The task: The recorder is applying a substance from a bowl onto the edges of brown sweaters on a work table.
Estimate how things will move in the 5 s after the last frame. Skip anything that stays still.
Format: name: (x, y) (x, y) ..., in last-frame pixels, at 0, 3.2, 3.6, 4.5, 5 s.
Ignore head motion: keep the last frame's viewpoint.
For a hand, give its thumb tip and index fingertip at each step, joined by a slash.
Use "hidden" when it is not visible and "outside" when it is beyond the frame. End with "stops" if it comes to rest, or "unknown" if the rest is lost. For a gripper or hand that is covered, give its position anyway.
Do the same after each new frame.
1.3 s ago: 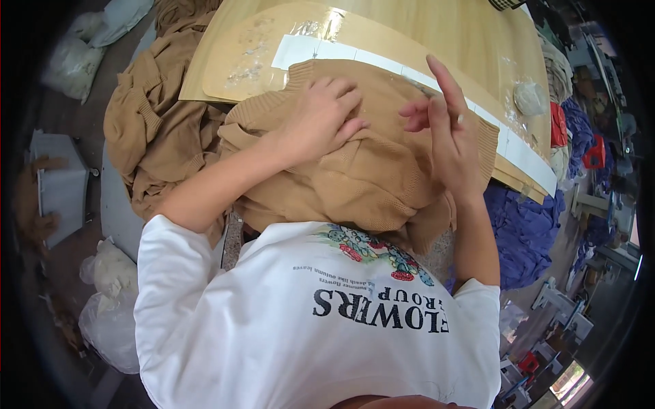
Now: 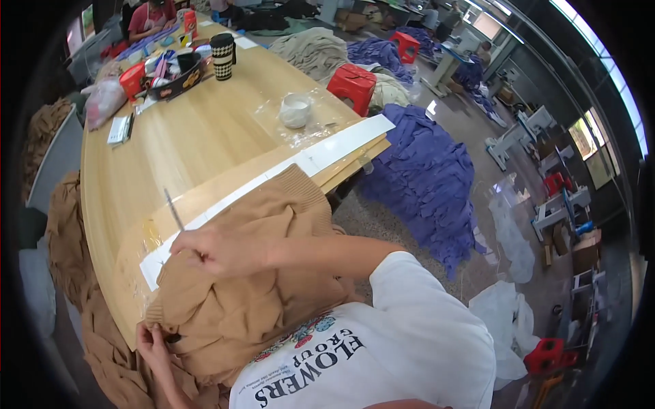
brown knit sweater: (251, 261) (293, 140) (304, 84) (212, 188) (218, 195)
left hand: (155, 325)/(155, 326) (233, 138)/(223, 131) (140, 104)/(144, 96) (159, 264)/(160, 262) (237, 281)/(238, 270)

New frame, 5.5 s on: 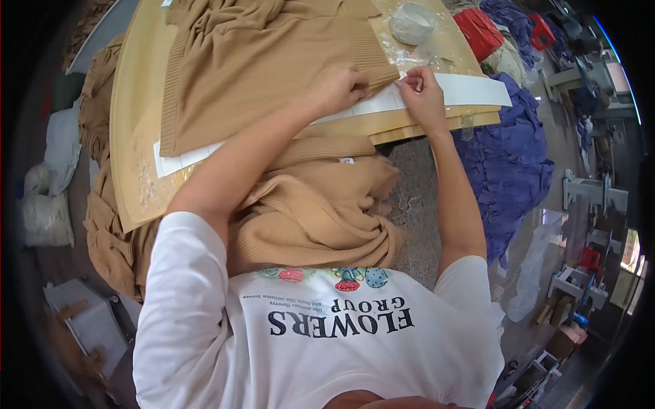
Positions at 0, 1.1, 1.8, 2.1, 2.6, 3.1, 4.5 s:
brown knit sweater: (266, 66) (266, 82) (276, 83) stops
thin applicator brush: hidden hidden (442, 12) (418, 18) (423, 40) (429, 75) (229, 110)
left hand: (365, 88)/(366, 81) (391, 116)/(396, 104) (404, 149)/(411, 114) (404, 151)/(412, 116) (405, 146)/(415, 114) (407, 145)/(414, 114) (425, 129)/(429, 113)
right hand: (398, 83)/(407, 75) (404, 82)/(408, 74) (443, 11)/(439, 11) (418, 13)/(419, 14) (425, 8)/(426, 13) (437, 73)/(441, 73) (262, 102)/(267, 95)

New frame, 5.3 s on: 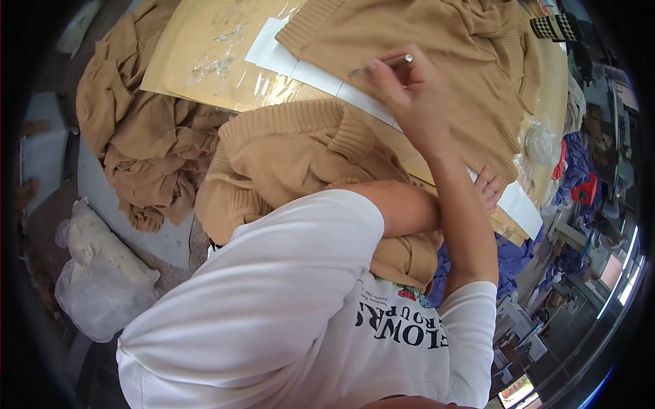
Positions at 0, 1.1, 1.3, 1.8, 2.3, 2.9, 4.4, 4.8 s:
brown knit sweater: (445, 66) (132, 39) (118, 46) hidden hidden hidden hidden hidden
brown knit sweater: (297, 153) (297, 153) (297, 153) (384, 199) (373, 198) (361, 199) (315, 165) (342, 176)
thin applicator brush: (382, 64) (558, 171) (558, 187) hidden hidden hidden hidden hidden
left hand: (482, 214)/(493, 201) outside (99, 32)/(100, 36) (480, 206)/(480, 163) (525, 117)/(508, 135) (320, 364)/(310, 351) unknown
right hand: (374, 63)/(384, 64) (539, 181)/(545, 169) (465, 191)/(470, 162) (502, 196)/(503, 175) (474, 246)/(486, 231) (513, 309)/(508, 301) (500, 253)/(505, 239) (510, 222)/(511, 223)

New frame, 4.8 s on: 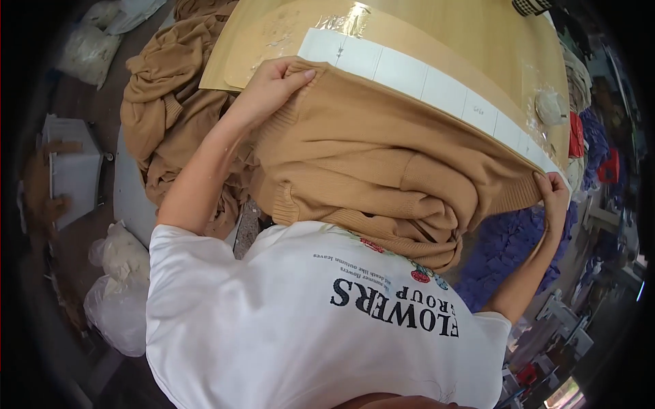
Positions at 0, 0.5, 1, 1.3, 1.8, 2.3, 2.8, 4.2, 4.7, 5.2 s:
brown knit sweater: (384, 148) (380, 136) (383, 145) (375, 114) (368, 118) stops
thin applicator brush: hidden hidden hidden hidden hidden (553, 100) (558, 113) (511, 126) (462, 81) (420, 55)
left hand: (310, 74)/(315, 75) (321, 47)/(317, 49) (403, 53)/(408, 36) (502, 166)/(515, 149) (505, 171)/(515, 150) unknown
right hand: (541, 176)/(541, 178) (523, 135)/(526, 136) (514, 145)/(520, 143) (514, 146)/(523, 145) (538, 138)/(550, 140) (561, 99)/(558, 106) (579, 112)/(571, 111) (516, 117)/(519, 117) (467, 75)/(469, 71) (416, 48)/(419, 45)

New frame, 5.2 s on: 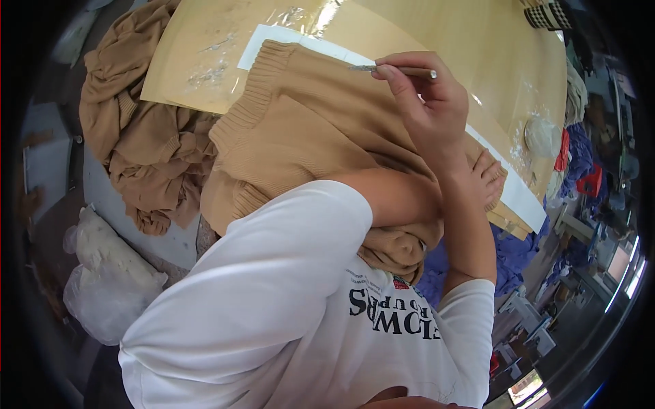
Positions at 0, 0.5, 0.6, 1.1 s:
brown knit sweater: (322, 128) (322, 128) (322, 128) (350, 125)
thin applicator brush: (394, 70) (549, 113) (504, 175) (442, 192)
left hand: (479, 199)/(496, 180) (463, 165)/(468, 155) (418, 95)/(410, 88) (254, 112)/(238, 85)
right hand: (386, 70)/(392, 65) (533, 112)/(522, 87) (470, 165)/(478, 133) (399, 220)/(400, 206)

